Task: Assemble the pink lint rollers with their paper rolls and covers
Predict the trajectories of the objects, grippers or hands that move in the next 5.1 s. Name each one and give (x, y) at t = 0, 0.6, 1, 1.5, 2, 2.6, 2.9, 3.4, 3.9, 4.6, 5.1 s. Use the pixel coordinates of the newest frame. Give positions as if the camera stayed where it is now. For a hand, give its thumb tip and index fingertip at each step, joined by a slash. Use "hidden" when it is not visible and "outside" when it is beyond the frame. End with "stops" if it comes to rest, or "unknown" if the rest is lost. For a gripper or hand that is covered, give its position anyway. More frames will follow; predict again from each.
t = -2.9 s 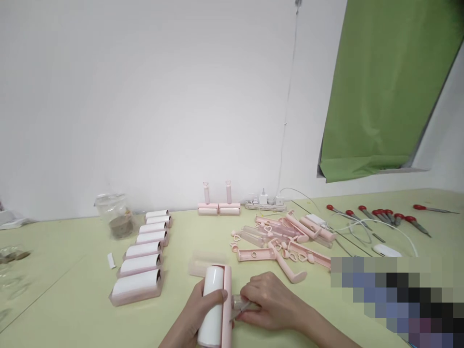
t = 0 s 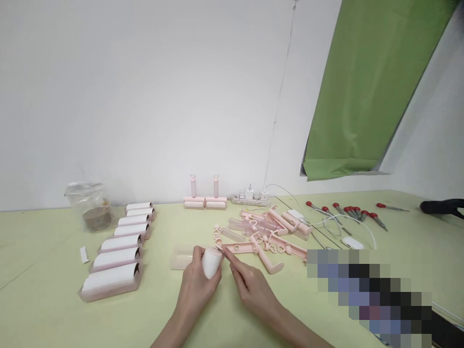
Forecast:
white paper roll: (211, 262) (231, 259) (238, 243) (184, 261) (180, 265) (184, 237) (189, 239) (183, 235) (195, 257) (157, 236) (164, 238)
pink roller frame: (220, 251) (238, 249) (249, 252) (229, 257) stops
clear roller cover: (183, 259) (183, 259) (183, 259) (183, 259) (183, 259) (183, 259) (183, 259) (183, 259) (195, 265) (150, 243) (163, 244)
white paper roll: (216, 205) (216, 205) (216, 205) (216, 205) (216, 205) (216, 205) (216, 205) (216, 205) (216, 205) (215, 207) (204, 278)
pink roller frame: (216, 200) (216, 200) (216, 200) (216, 200) (216, 200) (216, 200) (216, 200) (216, 200) (216, 200) (216, 202) (209, 268)
translucent pink roller handle: (216, 188) (216, 188) (216, 188) (216, 188) (216, 188) (216, 188) (216, 188) (216, 188) (216, 188) (217, 191) (212, 252)
thin metal pry tool: (224, 253) (244, 253) (257, 252) (203, 263) (205, 252) (216, 208) (219, 202) (225, 189) hidden hidden hidden
left hand: (220, 262)/(211, 259) (236, 263)/(231, 257) (247, 248)/(238, 235) (186, 262)/(183, 248) (182, 268)/(178, 251) (187, 242)/(184, 226) (195, 243)/(192, 225) (188, 242)/(185, 221) (196, 263)/(200, 242) (181, 248)/(179, 225) (203, 291)/(192, 257)
right hand: (235, 271)/(223, 247) (253, 269)/(241, 248) (263, 259)/(256, 246) (208, 266)/(200, 267) (205, 254)/(200, 257) (205, 212)/(207, 213) (194, 227)/(190, 230) (237, 185)/(238, 188) (223, 192)/(225, 194) (217, 205)/(220, 201) (208, 277)/(214, 257)

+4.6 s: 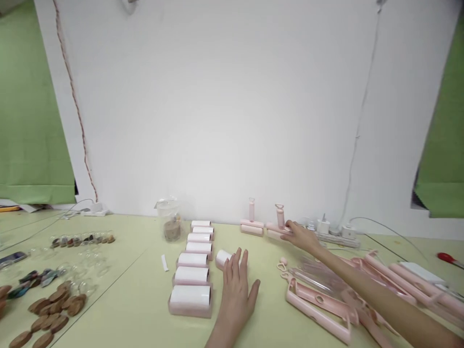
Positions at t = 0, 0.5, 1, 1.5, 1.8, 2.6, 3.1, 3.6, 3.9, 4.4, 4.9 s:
white paper roll: (278, 235) (285, 334) (283, 327) (270, 301) (252, 310) (265, 329) (262, 335) outside outside (279, 347) (279, 347)
pink roller frame: (278, 229) (288, 321) (278, 309) (283, 305) (263, 309) (280, 335) (276, 345) outside outside outside outside
translucent pink roller handle: (281, 217) (298, 300) (279, 284) (332, 301) (284, 289) (328, 342) outside (350, 315) (334, 306) (311, 294) (291, 284)
clear roller cover: hidden outside (283, 335) hidden hidden (272, 304) stops
thin metal pry tool: hidden hidden hidden hidden (339, 294) hidden hidden hidden (362, 315) hidden hidden
left hand: (252, 280)/(248, 252) outside/(265, 296) (278, 334)/(254, 285) (255, 284)/(290, 306) (265, 304)/(268, 307) (287, 329)/(279, 322) (280, 335)/(274, 329) outside/(299, 333) outside/(331, 305) unknown
right hand: (282, 234)/(285, 229) (299, 334)/(297, 306) (276, 276)/(285, 284) (344, 311)/(320, 293) (349, 302)/(331, 296) outside (417, 320)/outside (374, 283)/(397, 326) (349, 311)/(343, 318) unknown

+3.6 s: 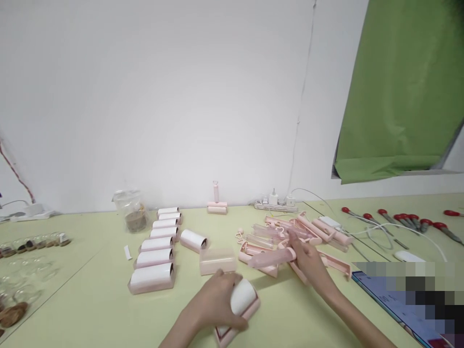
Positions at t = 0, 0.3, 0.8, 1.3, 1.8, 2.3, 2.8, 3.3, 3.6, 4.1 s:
white paper roll: (240, 300) (233, 298) (222, 295) (222, 295) (222, 295) (228, 296) (231, 271) (236, 286) (240, 282) (239, 275)
pink roller frame: (241, 319) (238, 310) (234, 297) (234, 297) (234, 297) (235, 314) (238, 257) (243, 269) (246, 268) (246, 264)
translucent pink roller handle: (273, 258) (263, 255) (248, 251) (233, 246) (267, 235) hidden hidden hidden hidden hidden
thin metal pry tool: hidden (279, 256) hidden hidden hidden hidden (275, 279) (265, 283) (258, 278) (255, 274)
left hand: (246, 334)/(242, 281) (272, 292)/(262, 255) unknown
right hand: (289, 233)/(300, 258) (270, 256)/(268, 262) unknown

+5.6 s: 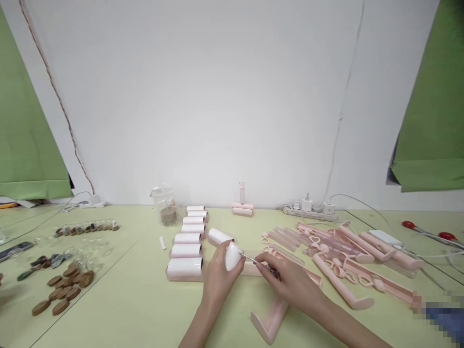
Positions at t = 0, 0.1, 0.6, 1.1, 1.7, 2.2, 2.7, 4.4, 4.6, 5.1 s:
white paper roll: (233, 256) (232, 256) (233, 260) (223, 251) (260, 243) (255, 248) (230, 293) (182, 286) stops
pink roller frame: (271, 320) (271, 320) (271, 320) (271, 320) (271, 320) (271, 320) (271, 320) (282, 295) (283, 276) (289, 275)
clear roller cover: (251, 269) (251, 269) (251, 269) (251, 269) (251, 269) (251, 269) (244, 304) (182, 298) stops
white paper roll: (243, 212) (243, 212) (243, 212) (243, 212) (243, 212) (243, 212) (243, 212) (275, 236) (326, 290) (267, 311)
pink roller frame: (243, 206) (243, 206) (243, 206) (243, 206) (243, 206) (243, 206) (243, 206) (277, 223) (324, 272) (276, 306)
translucent pink roller handle: (242, 194) (242, 194) (242, 194) (242, 194) (242, 194) (242, 194) (242, 194) (300, 207) (350, 244) (299, 275)
clear roller cover: hidden hidden hidden hidden hidden hidden hidden (275, 241) (327, 298) hidden
thin metal pry tool: (259, 264) (257, 262) (255, 261) (260, 229) (287, 211) (318, 190) (312, 195) hidden hidden hidden
left hand: (239, 257)/(233, 242) (239, 257)/(233, 243) (239, 262)/(232, 246) (230, 253)/(221, 239) (266, 250)/(261, 234) (255, 255)/(258, 231) (232, 303)/(239, 277) (273, 318)/(283, 308) (280, 288)/(292, 286) (286, 288)/(288, 265)
right hand: (259, 263)/(255, 269) (259, 262)/(255, 268) (257, 262)/(260, 278) (263, 229)/(259, 234) (265, 237)/(265, 243) (313, 191)/(302, 194) (308, 198)/(294, 201) (292, 203)/(288, 210) (335, 242)/(329, 247) (292, 278)/(285, 272)

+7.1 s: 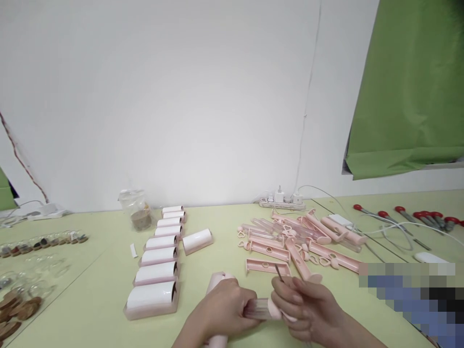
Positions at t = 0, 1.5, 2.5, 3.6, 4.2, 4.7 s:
white paper roll: (216, 295) (246, 293) (225, 247) (235, 304) (225, 275) (233, 281)
pink roller frame: (225, 282) (247, 279) (238, 253) (250, 305) (229, 260) (237, 265)
translucent pink roller handle: (257, 308) (239, 257) (277, 252) (294, 231) hidden hidden
clear roller cover: hidden (245, 301) hidden (213, 266) stops
thin metal pry tool: (280, 275) hidden (302, 241) hidden (249, 273) (253, 276)
left hand: (255, 317)/(247, 321) (247, 267)/(245, 263) (220, 250)/(244, 264) (245, 283)/(244, 282) (235, 274)/(227, 266) (240, 286)/(235, 269)
right hand: (286, 276)/(295, 304) (304, 236)/(312, 231) (278, 259)/(269, 245) (301, 230)/(294, 222) (264, 281)/(249, 273) (259, 285)/(242, 261)

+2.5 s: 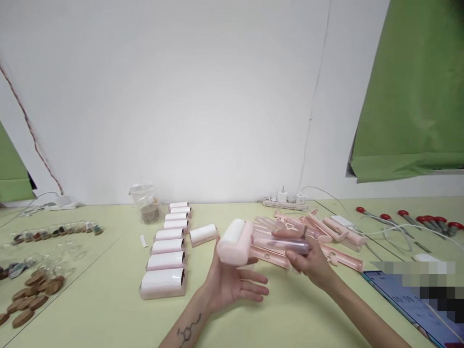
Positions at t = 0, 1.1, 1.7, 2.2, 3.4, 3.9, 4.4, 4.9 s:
white paper roll: (231, 239) (239, 289) (231, 264) (238, 270) (248, 251) (242, 255) (235, 255) (226, 262)
pink roller frame: (243, 244) (253, 289) (235, 250) (242, 255) (263, 244) (283, 229) (274, 235) (274, 235)
translucent pink roller handle: (279, 244) (296, 228) hidden hidden hidden hidden hidden hidden
thin metal pry tool: (303, 235) hidden (253, 262) (256, 265) hidden hidden (255, 253) (249, 262)
left hand: (227, 241)/(248, 255) (249, 271)/(247, 271) (239, 264)/(233, 257) (244, 274)/(240, 259) (254, 234)/(243, 236) (248, 236)/(238, 238) (243, 253)/(235, 244) (235, 262)/(228, 255)
right hand: (280, 249)/(272, 238) (302, 228)/(296, 220) (267, 269)/(253, 261) (262, 273)/(247, 251) (277, 244)/(266, 230) (299, 219)/(296, 220) (261, 255)/(253, 257) (252, 263)/(248, 274)

